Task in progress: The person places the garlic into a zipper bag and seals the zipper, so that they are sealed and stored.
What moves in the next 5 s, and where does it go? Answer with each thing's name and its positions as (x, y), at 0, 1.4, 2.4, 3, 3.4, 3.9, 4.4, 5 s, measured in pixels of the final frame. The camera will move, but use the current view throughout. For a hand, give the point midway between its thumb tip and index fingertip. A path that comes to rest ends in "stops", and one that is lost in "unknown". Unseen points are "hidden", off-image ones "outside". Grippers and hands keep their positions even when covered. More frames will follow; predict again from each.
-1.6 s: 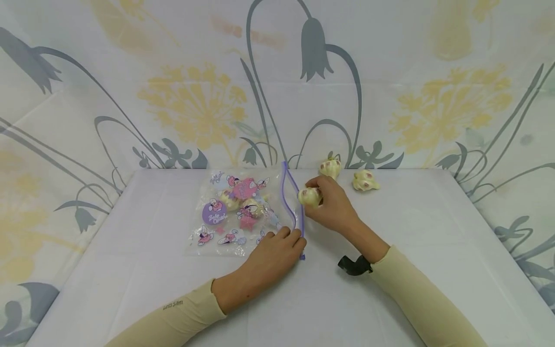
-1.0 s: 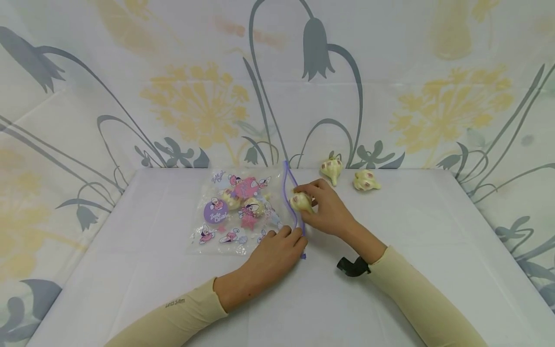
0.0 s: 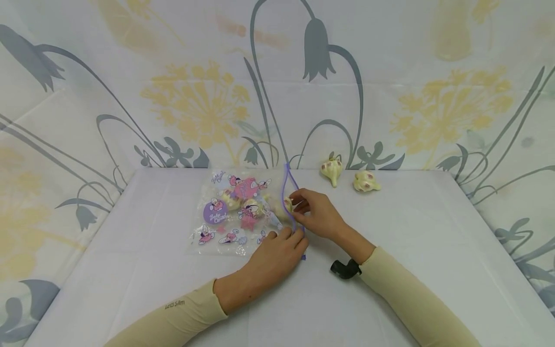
right hand: (294, 206) (288, 200) (326, 176) (343, 170) (351, 172) (356, 176) (356, 180) (357, 181)

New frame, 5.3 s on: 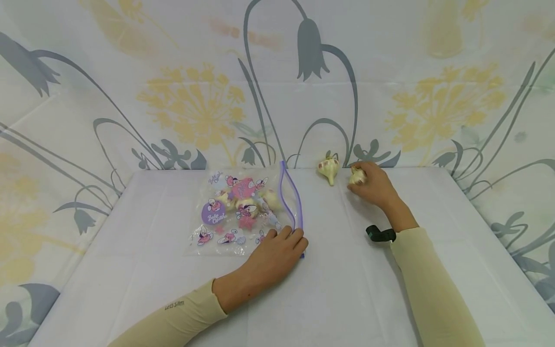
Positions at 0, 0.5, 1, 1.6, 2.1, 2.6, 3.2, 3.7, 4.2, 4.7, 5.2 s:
garlic bulb: (358, 177) (350, 176) (333, 177) (315, 190) (303, 194) (296, 198) (290, 199) (289, 201) (287, 203) (284, 201) (282, 200)
right hand: (353, 177) (344, 176) (329, 178) (310, 187) (298, 193) (293, 197) (289, 198) stops

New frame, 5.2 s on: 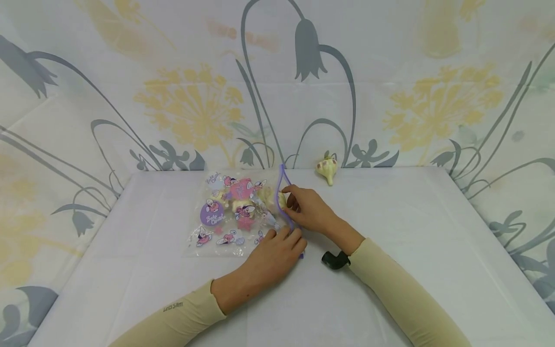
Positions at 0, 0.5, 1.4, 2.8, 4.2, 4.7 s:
right hand: (285, 201) (285, 201) (289, 200) (325, 173) (342, 168) (343, 170)

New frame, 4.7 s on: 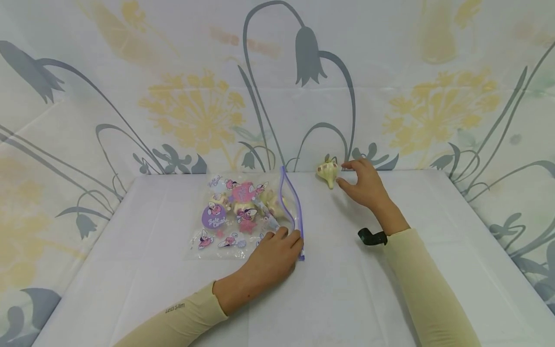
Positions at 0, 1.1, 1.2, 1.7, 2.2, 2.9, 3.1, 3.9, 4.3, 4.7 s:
garlic bulb: (328, 173) (327, 173) (326, 172) (326, 174) (321, 178) (317, 191) (317, 193) (309, 202) (304, 205) (299, 208)
right hand: (343, 173) (332, 174) (331, 175) (329, 176) (325, 178) (316, 191) (316, 193) (305, 204) (300, 207) (297, 210)

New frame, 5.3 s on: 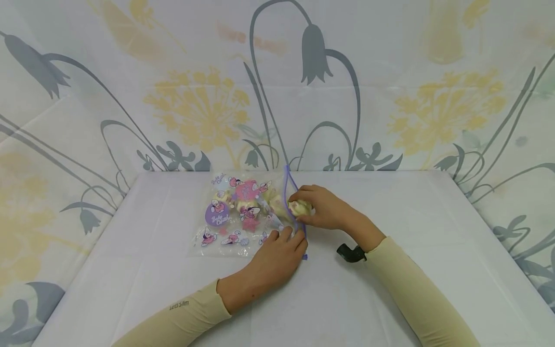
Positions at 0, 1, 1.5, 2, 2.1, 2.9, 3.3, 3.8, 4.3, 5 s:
garlic bulb: (300, 208) (300, 208) (296, 206) (287, 208) (283, 207) (271, 203) stops
right hand: (296, 211) (295, 211) (294, 205) (290, 206) (288, 207) (288, 206) (278, 205) (285, 205) (289, 207) (297, 207)

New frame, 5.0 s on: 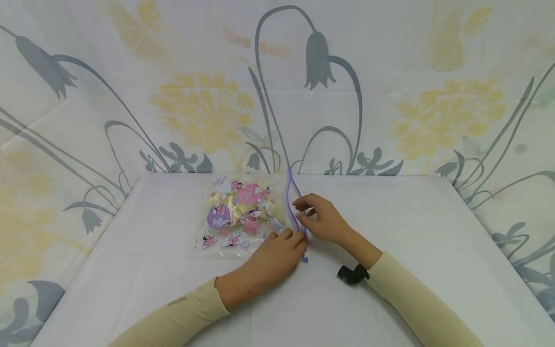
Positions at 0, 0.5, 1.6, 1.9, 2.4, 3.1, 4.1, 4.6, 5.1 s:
left hand: (303, 246) (307, 251) (300, 266) (299, 265) (299, 264) (299, 264) (300, 267) (304, 277) (302, 269)
right hand: (298, 210) (304, 216) (311, 237) (308, 244) (310, 253) (306, 248) (305, 254) (305, 248) (305, 243)

